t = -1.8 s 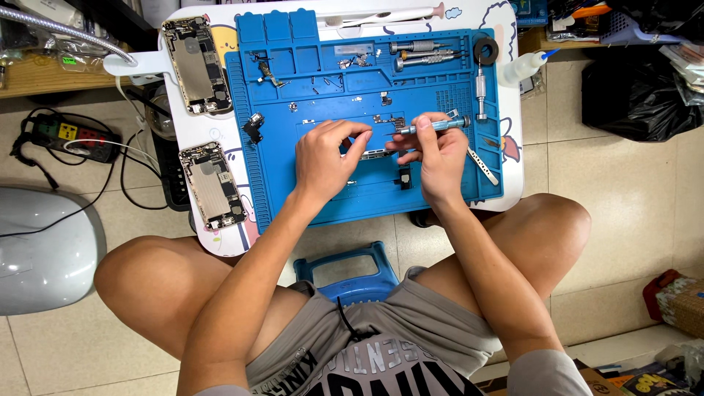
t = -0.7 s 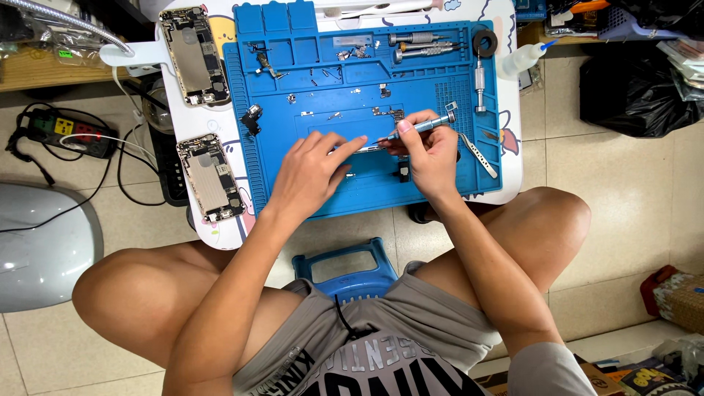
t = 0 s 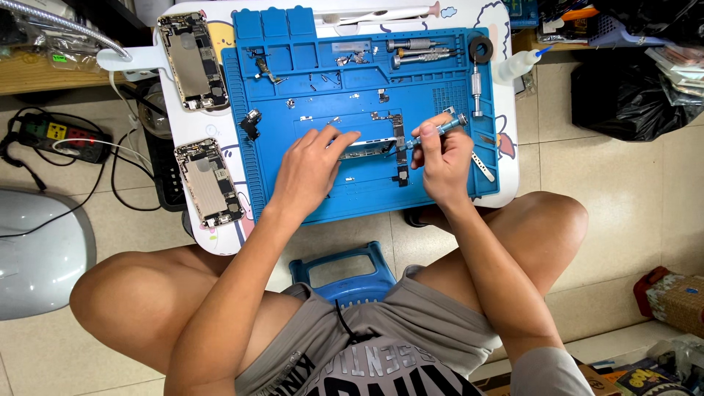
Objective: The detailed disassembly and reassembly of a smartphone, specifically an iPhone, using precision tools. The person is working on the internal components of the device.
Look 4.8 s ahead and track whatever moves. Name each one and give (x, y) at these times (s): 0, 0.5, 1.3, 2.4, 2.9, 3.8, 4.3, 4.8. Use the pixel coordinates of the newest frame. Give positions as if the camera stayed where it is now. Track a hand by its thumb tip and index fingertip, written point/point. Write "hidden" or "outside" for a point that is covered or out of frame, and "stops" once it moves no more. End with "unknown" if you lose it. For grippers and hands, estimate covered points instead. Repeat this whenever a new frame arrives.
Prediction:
blue and silver precision screwdriver: (433, 133) (391, 152) (366, 144) (363, 146) (363, 147) (360, 149) (375, 168) (389, 172)
thin white-edged phone assembly: (365, 147) (358, 149) (348, 151) (348, 152) (347, 152) (347, 152) (362, 147) (366, 148)
right hand: (432, 122)/(417, 137) (373, 148)/(394, 129) (356, 137)/(364, 133) (350, 141)/(355, 139) (351, 141)/(354, 140) (351, 146)/(349, 145) (373, 160)/(375, 157) (394, 164)/(403, 169)

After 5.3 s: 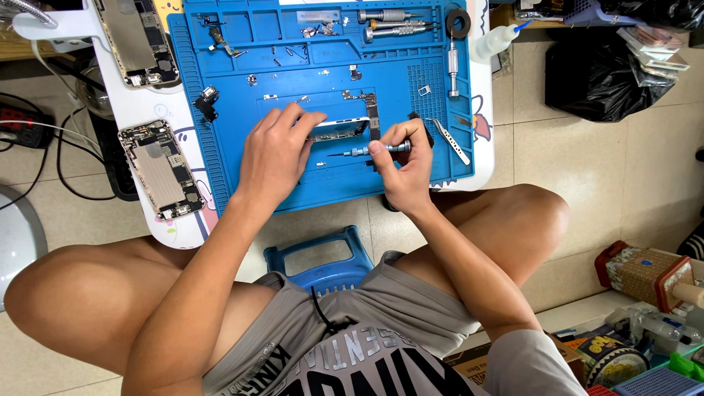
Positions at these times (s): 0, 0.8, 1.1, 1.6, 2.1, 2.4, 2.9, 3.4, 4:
blue and silver precision screwdriver: (373, 150) (370, 136) (367, 135) (360, 138) (363, 136) stops
left hand: (305, 139)/(322, 120) (331, 152)/(328, 114) (332, 148)/(327, 138) (335, 149)/(330, 143) (330, 145)/(328, 142) (328, 143)/(329, 142) stops
right hand: (376, 140)/(395, 144) (372, 128)/(379, 127) (371, 125)/(378, 124) (363, 127)/(371, 125) (367, 125)/(374, 124) stops

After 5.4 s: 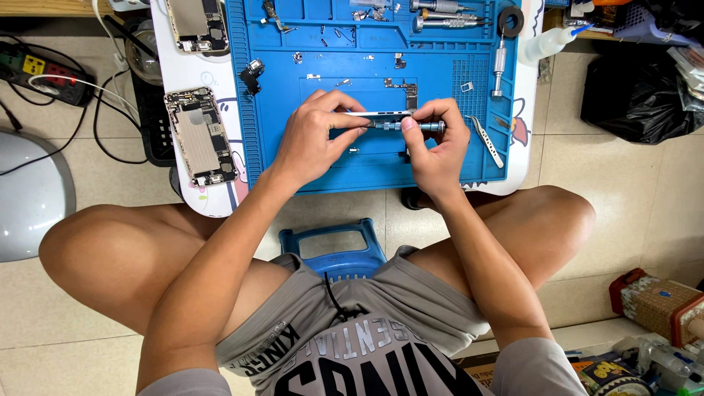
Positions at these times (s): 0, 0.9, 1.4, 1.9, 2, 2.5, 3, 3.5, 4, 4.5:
blue and silver precision screwdriver: (403, 125) (414, 125) (402, 118) (386, 116) (385, 116) (382, 118) (393, 116) (397, 117) (390, 117) (386, 118)
thin white-edged phone assembly: (375, 117) (374, 115) (368, 117) (360, 117) stops
left hand: (360, 129)/(368, 126) (347, 133)/(358, 130) (335, 127)/(363, 99) (340, 123)/(357, 111) (339, 122)/(356, 110) (337, 127)/(354, 114) stops
right hand: (410, 113)/(420, 115) (421, 109)/(429, 110) (407, 106)/(412, 106) (375, 106)/(379, 112) (373, 107)/(377, 113) (368, 108)/(373, 116) (381, 107)/(385, 114) (383, 107)/(386, 115) (374, 107)/(379, 114) (369, 107)/(376, 115)

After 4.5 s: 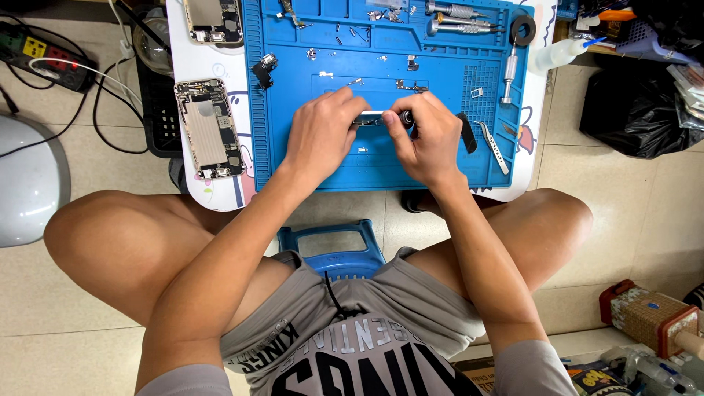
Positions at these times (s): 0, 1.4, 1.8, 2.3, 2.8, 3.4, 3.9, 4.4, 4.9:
blue and silver precision screwdriver: (400, 119) (394, 117) (393, 117) (391, 115) (391, 116) (393, 116) (391, 115) (384, 114) hidden
right hand: (384, 107)/(390, 116) (379, 106)/(384, 114) (378, 107)/(383, 115) (377, 107)/(381, 114) (377, 107)/(382, 116) (378, 107)/(382, 116) (377, 108)/(382, 117) (371, 108)/(375, 105) (374, 112)/(374, 109)

